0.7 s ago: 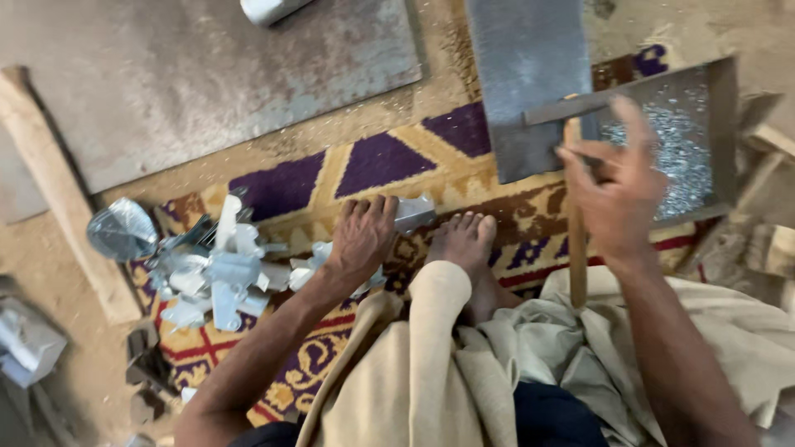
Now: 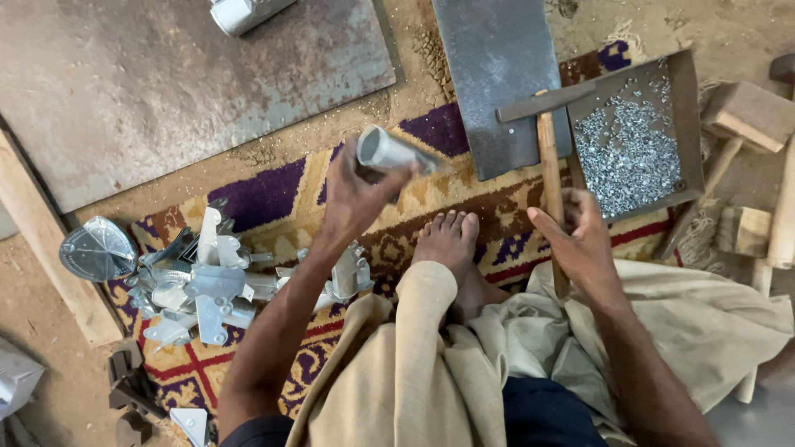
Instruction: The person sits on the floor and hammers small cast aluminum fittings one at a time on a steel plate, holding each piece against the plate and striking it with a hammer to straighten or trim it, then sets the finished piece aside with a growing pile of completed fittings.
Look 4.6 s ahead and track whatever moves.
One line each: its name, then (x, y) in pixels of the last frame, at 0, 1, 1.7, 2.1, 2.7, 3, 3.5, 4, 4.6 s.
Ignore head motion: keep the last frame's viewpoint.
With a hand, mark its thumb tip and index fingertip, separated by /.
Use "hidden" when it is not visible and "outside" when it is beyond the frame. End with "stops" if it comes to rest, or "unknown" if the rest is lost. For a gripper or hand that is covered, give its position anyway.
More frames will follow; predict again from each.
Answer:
cross-peen hammer with wooden handle: (549, 161) (600, 177) (612, 156) (565, 170) (557, 157) (557, 157) (557, 157) (557, 157) (571, 179)
silver tubular fitting with lobed flanges: (395, 153) (468, 133) (466, 122) (466, 122) (407, 108) (413, 109) (417, 104) (440, 105) (481, 112)
left hand: (407, 172)/(386, 149) (459, 136)/(450, 130) (457, 127)/(444, 119) (454, 126)/(445, 121) (391, 115)/(402, 111) (395, 112)/(407, 108) (396, 113)/(405, 109) (406, 122)/(415, 118) (453, 123)/(453, 124)
right hand: (532, 210)/(559, 191) (600, 235)/(585, 259) (598, 221)/(585, 225) (568, 218)/(564, 232) (610, 197)/(620, 193) (635, 184)/(639, 186) (581, 156)/(636, 122) (538, 183)/(590, 160) (572, 226)/(565, 251)

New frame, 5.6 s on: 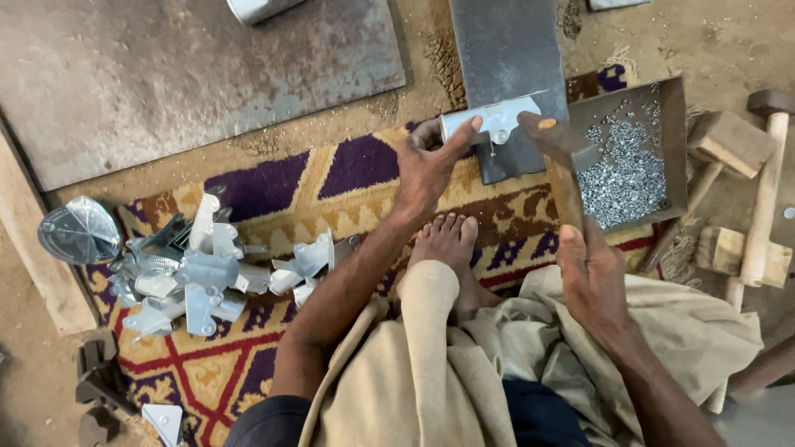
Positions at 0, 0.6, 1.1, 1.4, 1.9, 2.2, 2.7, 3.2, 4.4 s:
cross-peen hammer with wooden handle: (565, 186) (600, 156) (550, 177) (549, 168) (549, 168) (549, 168) (549, 168) (569, 170) (575, 189)
silver tubular fitting with lobed flanges: (489, 122) (493, 109) (488, 109) (399, 139) (425, 136) (432, 139) (440, 132) (475, 129) (484, 127)
left hand: (471, 128)/(462, 128) (470, 114)/(461, 115) (461, 113)/(455, 113) (363, 96)/(380, 95) (416, 111)/(412, 104) (427, 113)/(421, 110) (432, 108)/(427, 114) (473, 107)/(454, 117) (490, 103)/(462, 117)
right hand: (561, 228)/(563, 219) (584, 227)/(574, 238) (548, 226)/(542, 253) (587, 187)/(574, 192) (612, 202)/(619, 202) (625, 193)/(633, 192) (496, 151)/(508, 133) (563, 208)/(570, 218) (570, 225)/(575, 222)

